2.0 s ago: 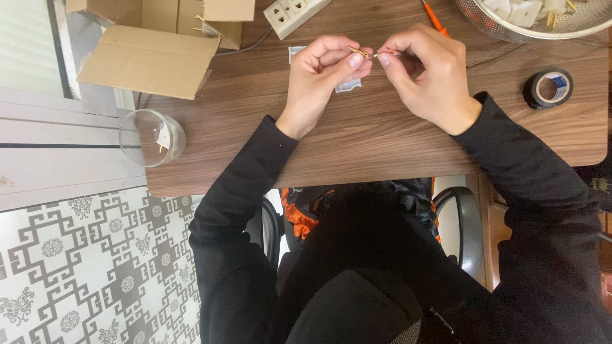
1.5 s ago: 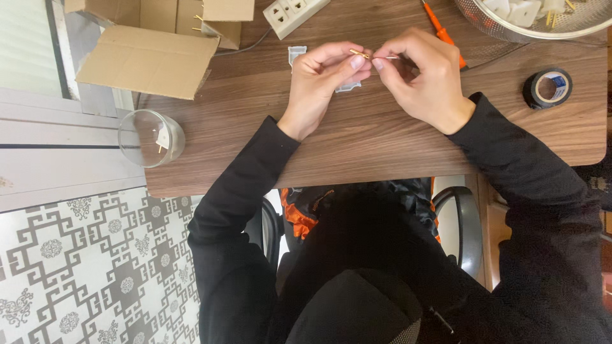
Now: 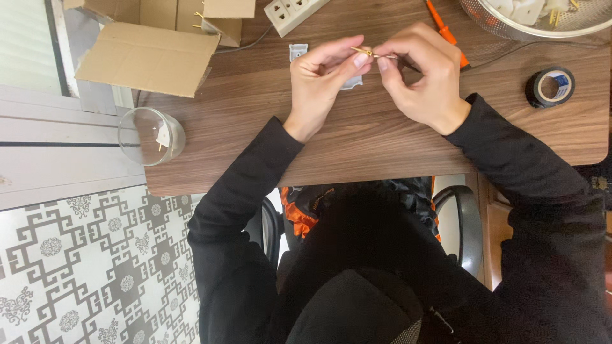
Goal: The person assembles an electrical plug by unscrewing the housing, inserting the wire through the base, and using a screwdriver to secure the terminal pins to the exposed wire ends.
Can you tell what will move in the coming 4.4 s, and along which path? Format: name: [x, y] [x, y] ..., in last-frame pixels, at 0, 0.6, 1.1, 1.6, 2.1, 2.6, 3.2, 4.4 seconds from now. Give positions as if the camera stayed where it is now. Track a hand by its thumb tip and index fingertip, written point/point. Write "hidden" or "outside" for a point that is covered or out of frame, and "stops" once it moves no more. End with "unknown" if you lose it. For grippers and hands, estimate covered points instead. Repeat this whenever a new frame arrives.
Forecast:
brass plug pin: [362, 51] [361, 53] [360, 52] [359, 51] [361, 50] [360, 47] [350, 43] [345, 36]
left hand: [364, 62]/[362, 40] [363, 61]/[365, 44] [364, 62]/[366, 48] [362, 57]/[373, 49] [364, 56]/[377, 48] [364, 55]/[376, 45] [355, 50]/[366, 42] [349, 47]/[359, 32]
right hand: [381, 52]/[377, 54] [379, 52]/[383, 61] [378, 51]/[383, 60] [373, 47]/[381, 51] [386, 45]/[374, 29] [381, 43]/[392, 41] [377, 55]/[383, 48] [392, 42]/[393, 41]

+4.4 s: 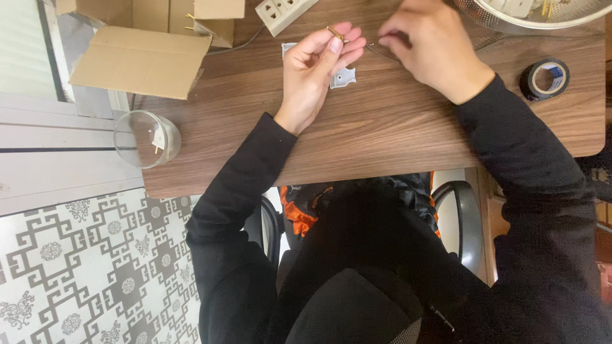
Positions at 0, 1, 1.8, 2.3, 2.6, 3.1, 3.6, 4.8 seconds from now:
brass plug pin: [336, 33] [329, 28] [326, 29] [325, 27] [324, 27] [330, 29] [332, 30] [347, 44]
grey two-core electrical cable: [481, 49] [484, 45] [480, 47] [487, 41] [486, 43] [474, 48] [474, 52] [468, 52]
tiny terminal screw: [371, 44] [371, 44] [371, 44] [371, 44] [371, 44] [371, 44] [370, 45] [353, 49]
left hand: [339, 44]/[349, 29] [332, 38]/[343, 25] [328, 41]/[339, 31] [327, 38]/[338, 25] [327, 36]/[337, 24] [331, 40]/[340, 31] [334, 40]/[343, 23] [348, 54]/[350, 44]
right hand: [384, 39]/[385, 37] [395, 30]/[399, 29] [371, 45]/[372, 40] [407, 26]/[407, 25] [401, 31]/[404, 28] [376, 39]/[378, 40] [377, 41]/[376, 42] [356, 41]/[358, 43]

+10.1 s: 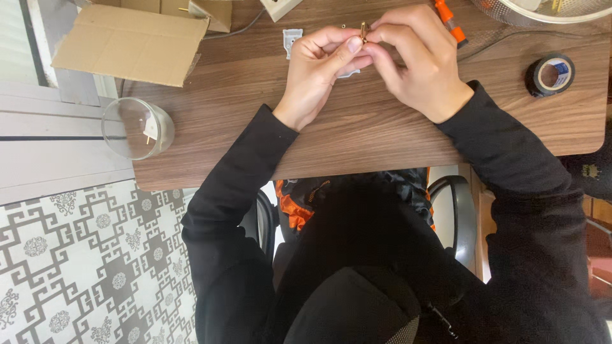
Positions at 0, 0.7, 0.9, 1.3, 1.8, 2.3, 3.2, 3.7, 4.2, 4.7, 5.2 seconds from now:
brass plug pin: [363, 32] [365, 32] [362, 32] [353, 27] [349, 25] [342, 25] [344, 26] [345, 25] [347, 25] [348, 26] [352, 26]
grey two-core electrical cable: [475, 51] [475, 53] [476, 52] [435, 66] [430, 63] [438, 58] [461, 54] [458, 55] [411, 55] [404, 54] [410, 58]
orange screwdriver: [445, 12] [445, 12] [445, 12] [445, 12] [443, 2] [435, 13] [416, 32] [413, 37] [415, 36] [412, 43] [419, 42]
tiny terminal screw: [366, 40] [366, 41] [366, 40] [357, 35] [354, 35] [349, 34] [349, 34] [350, 32] [350, 33] stops
left hand: [358, 44]/[364, 35] [359, 45]/[365, 36] [357, 44]/[364, 35] [350, 38]/[358, 30] [346, 36]/[356, 28] [340, 36]/[347, 29] [343, 36]/[350, 29] [343, 35]/[350, 26] [345, 35]/[351, 26] [347, 36]/[352, 27] [351, 38]/[357, 29]
right hand: [366, 37]/[373, 36] [362, 38]/[372, 37] [362, 39]/[371, 33] [434, 37]/[463, 26] [450, 22]/[458, 7] [442, 17]/[439, 12] [419, 28]/[418, 27] [414, 35]/[418, 34] [414, 39]/[422, 29] [411, 46]/[418, 37] [422, 44]/[428, 43]

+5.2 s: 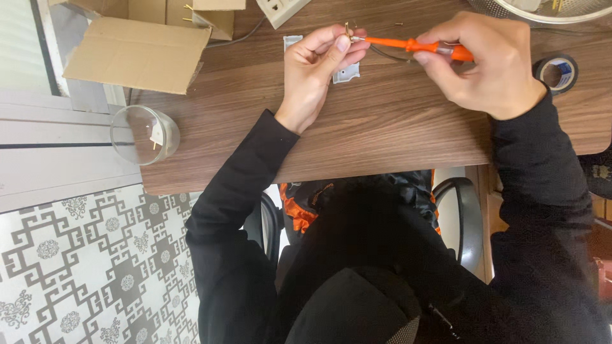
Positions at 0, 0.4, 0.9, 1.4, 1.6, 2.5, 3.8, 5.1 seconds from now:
brass plug pin: [348, 31] [346, 28] [337, 22] [340, 27] [348, 29] [338, 25] stops
grey two-core electrical cable: [406, 60] [407, 60] [394, 53] [407, 59] [409, 63] [498, 35] [501, 31] [503, 32]
orange screwdriver: [411, 45] [408, 42] [399, 40] [405, 40] [408, 42] [395, 52] [398, 44] [398, 46]
left hand: [348, 42]/[354, 33] [344, 40]/[349, 27] [334, 34]/[344, 23] [341, 38]/[348, 26] [346, 41]/[355, 34] [336, 36]/[343, 23] [335, 34]/[341, 20] [342, 35]/[345, 20]
right hand: [418, 46]/[425, 44] [417, 33]/[420, 38] [398, 50]/[407, 36] [408, 40]/[411, 36] [416, 36]/[416, 39] [391, 57]/[404, 47] [402, 46]/[411, 42] [399, 45]/[407, 49]

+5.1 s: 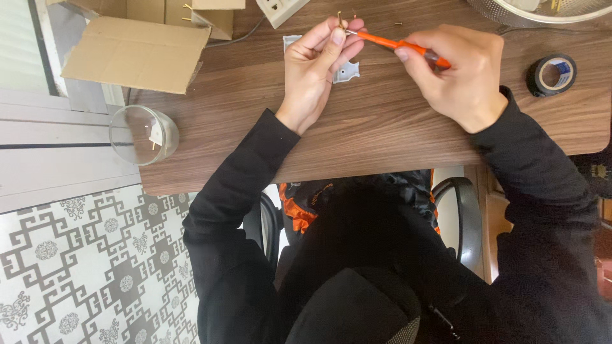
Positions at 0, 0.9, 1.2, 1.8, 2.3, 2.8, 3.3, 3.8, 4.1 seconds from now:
brass plug pin: [341, 21] [341, 21] [338, 20] [338, 20] [338, 33] [340, 44] [345, 62] [349, 78] [350, 70]
grey two-core electrical cable: [503, 32] [436, 60] [420, 65] [487, 47] [475, 47] [476, 48] [496, 71] [499, 68] [494, 64]
orange screwdriver: [399, 46] [461, 7] [425, 2] outside stops
left hand: [342, 35]/[346, 19] [340, 32]/[348, 20] [340, 31]/[341, 24] [340, 29]/[342, 23] [359, 39]/[353, 28] [360, 45]/[354, 20] [361, 72]/[361, 59] [353, 66]/[354, 61] [351, 60]/[353, 56]
right hand: [399, 45]/[407, 49] outside/[453, 13] [431, 18]/[442, 15] [387, 25]/[381, 13] [362, 30]/[367, 28] [368, 27]/[371, 28] [362, 77]/[364, 75] [363, 69]/[360, 70] [361, 64]/[359, 65]

